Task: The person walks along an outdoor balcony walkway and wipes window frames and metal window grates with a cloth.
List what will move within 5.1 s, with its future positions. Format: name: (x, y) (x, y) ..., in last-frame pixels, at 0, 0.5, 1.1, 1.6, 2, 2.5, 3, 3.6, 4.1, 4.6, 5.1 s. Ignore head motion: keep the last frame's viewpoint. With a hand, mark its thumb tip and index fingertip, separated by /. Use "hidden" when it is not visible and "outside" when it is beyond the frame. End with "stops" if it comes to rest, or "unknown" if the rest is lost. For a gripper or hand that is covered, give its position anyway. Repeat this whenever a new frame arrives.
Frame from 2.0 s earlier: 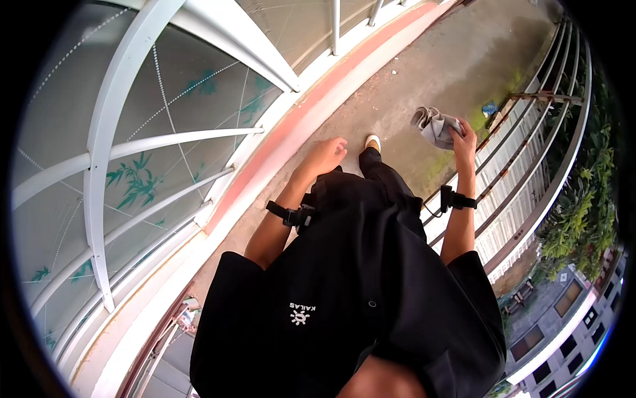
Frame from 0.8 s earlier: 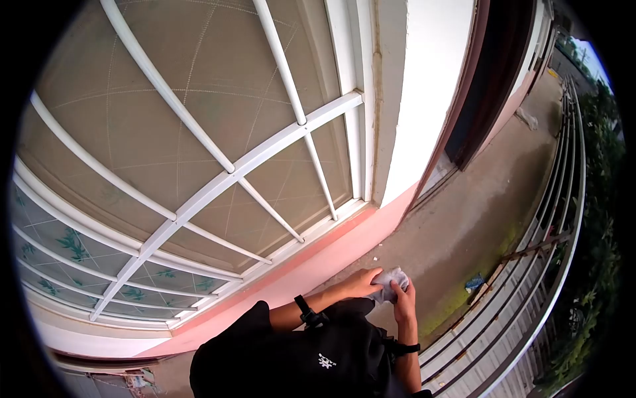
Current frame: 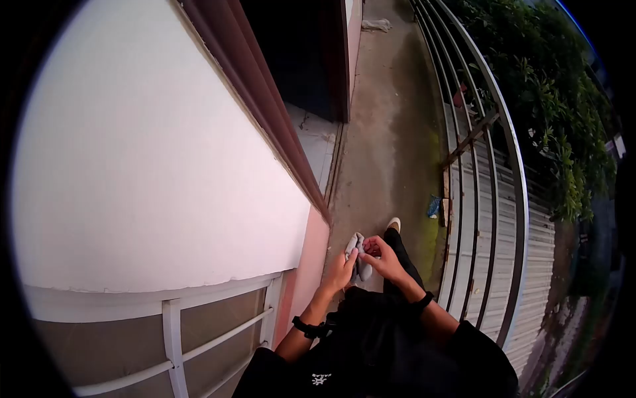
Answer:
grey cleaning cloth: (358, 257) (404, 137) (426, 71) (423, 34) (414, 13) (413, 0) outside outside outside outside outside
left hand: (358, 248)/(359, 249) (402, 124)/(402, 125) (428, 75)/(424, 70) (425, 31)/(424, 33) (410, 11)/(410, 13) outside outside outside outside outside outside
right hand: (364, 256)/(366, 246) (417, 127)/(411, 129) (436, 69)/(435, 67) (429, 35)/(426, 37) (421, 14)/(417, 11) outside outside outside outside outside outside

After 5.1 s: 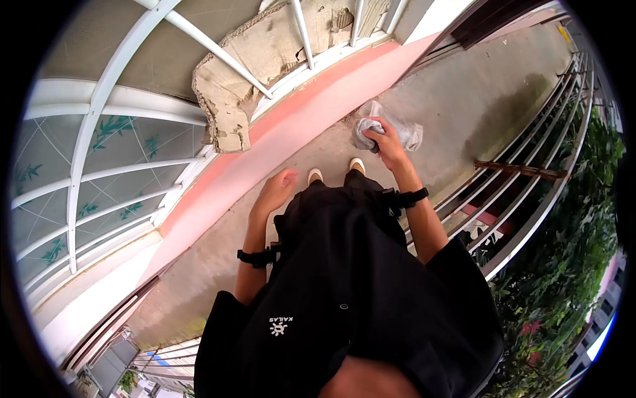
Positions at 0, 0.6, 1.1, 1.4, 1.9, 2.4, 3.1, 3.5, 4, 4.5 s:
grey cleaning cloth: (368, 133) (393, 161) (392, 156) (437, 173) (508, 180) (552, 143) (573, 99) (575, 72) (577, 59) (577, 48)
left hand: (299, 181)/(299, 173) (329, 185)/(330, 179) (331, 182)/(331, 177) (354, 168)/(354, 163) (414, 141)/(409, 143) (466, 99)/(463, 103) (566, 82)/(564, 78) (574, 71)/(573, 70) (578, 58)/(575, 56) (577, 48)/(573, 43)
right hand: (367, 132)/(367, 122) (391, 166)/(396, 156) (390, 158)/(396, 150) (435, 177)/(435, 171) (513, 179)/(509, 176) (553, 143)/(552, 140) (576, 100)/(572, 98) (579, 74)/(574, 72) (580, 61)/(578, 60) unknown

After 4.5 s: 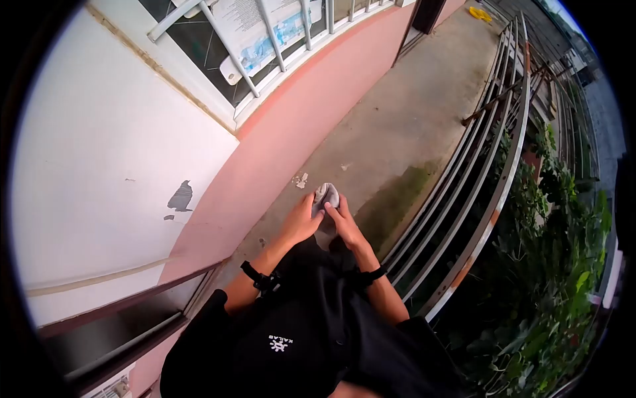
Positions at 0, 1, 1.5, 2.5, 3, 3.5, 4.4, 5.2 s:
grey cleaning cloth: (326, 202) (362, 67) (359, 18) (349, 22) (343, 25) (361, 25) (355, 22) (360, 18)
left hand: (322, 207)/(314, 191) (337, 75)/(338, 72) (347, 31)/(339, 26) (348, 22)/(333, 20) (348, 24)/(332, 22) (348, 27)/(346, 28) (346, 23)/(346, 20) (357, 17)/(353, 14)
right hand: (331, 202)/(333, 192) (366, 64)/(366, 57) (361, 16)/(358, 9) (353, 20)/(348, 14) (347, 24)/(340, 18) (362, 22)/(355, 19) (362, 20)/(357, 15) (366, 18)/(364, 18)

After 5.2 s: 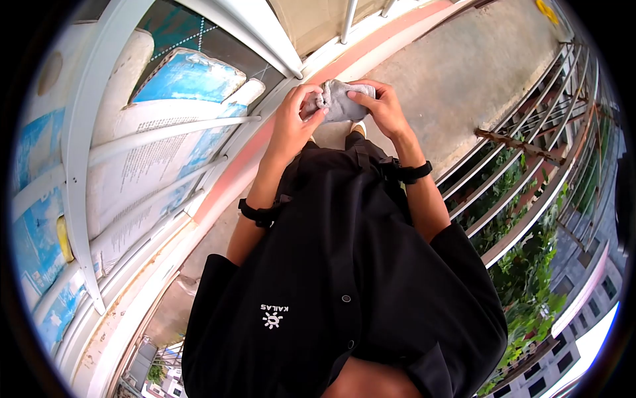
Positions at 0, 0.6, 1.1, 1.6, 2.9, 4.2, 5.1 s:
grey cleaning cloth: (338, 100) (335, 100) (336, 101) (337, 105) (315, 69) outside (273, 22)
left hand: (328, 106)/(325, 91) (307, 112)/(315, 109) (328, 112)/(322, 103) (331, 91)/(321, 86) (297, 99)/(302, 95) (322, 105)/(326, 101) (310, 113)/(317, 113)
right hand: (353, 95)/(349, 90) (365, 101)/(359, 91) (369, 102)/(366, 90) (345, 94)/(347, 86) (327, 76)/(315, 63) (302, 11)/outside (286, 39)/(262, 9)

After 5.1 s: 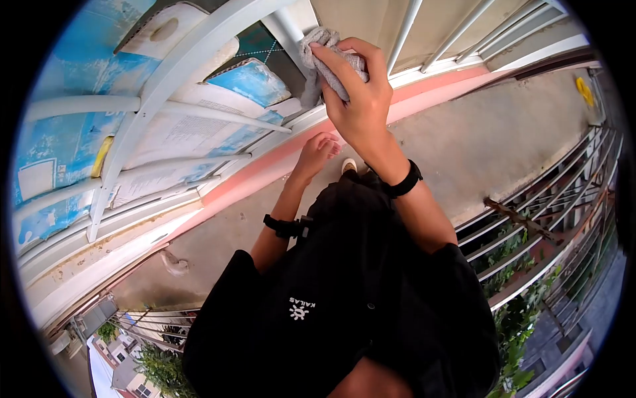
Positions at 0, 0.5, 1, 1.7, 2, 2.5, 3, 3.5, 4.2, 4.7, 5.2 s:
grey cleaning cloth: (326, 62) (375, 134) (428, 84) (419, 76) (416, 75) (413, 76) (405, 78) (394, 85) (420, 101) (418, 100) (414, 102)
left hand: (335, 140)/(341, 141) (346, 140)/(352, 140) (391, 110)/(393, 104) (393, 89)/(387, 74) (391, 88)/(388, 75) (390, 87)/(388, 75) (390, 90)/(388, 76) (390, 92)/(387, 76) (426, 107)/(416, 94) (416, 105)/(407, 86) (408, 98)/(402, 94)
right hand: (332, 76)/(321, 50) (382, 129)/(379, 116) (434, 82)/(433, 68) (428, 81)/(423, 65) (426, 79)/(423, 63) (420, 83)/(417, 67) (409, 87)/(406, 70) (403, 88)/(396, 75) (430, 90)/(424, 78) (428, 101)/(426, 79) (426, 103)/(430, 92)

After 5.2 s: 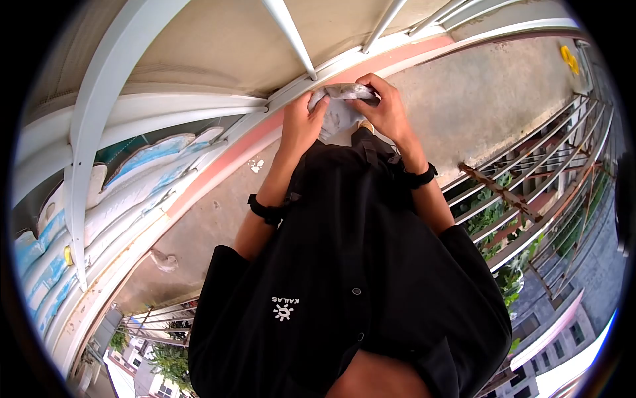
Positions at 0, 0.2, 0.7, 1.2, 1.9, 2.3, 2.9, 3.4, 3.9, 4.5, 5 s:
grey cleaning cloth: (341, 103) (330, 102) (342, 93) (327, 76) (326, 78) (333, 76) (342, 71) (345, 72) (354, 71) (350, 71) (356, 62)
left hand: (333, 100)/(328, 93) (315, 87)/(331, 90) (324, 94)/(339, 91) (305, 93)/(318, 93) (299, 98)/(311, 97) (302, 98)/(313, 98) (310, 97)/(319, 97) (308, 101)/(318, 102) (305, 105)/(315, 104) (318, 104)/(325, 104) (309, 109)/(318, 109)
right hand: (356, 102)/(360, 88) (347, 115)/(343, 97) (348, 93)/(346, 72) (339, 78)/(325, 65) (339, 80)/(323, 67) (345, 78)/(333, 64) (351, 77)/(341, 58) (352, 76)/(349, 56) (363, 71)/(362, 51) (356, 76)/(357, 55) (364, 66)/(370, 49)

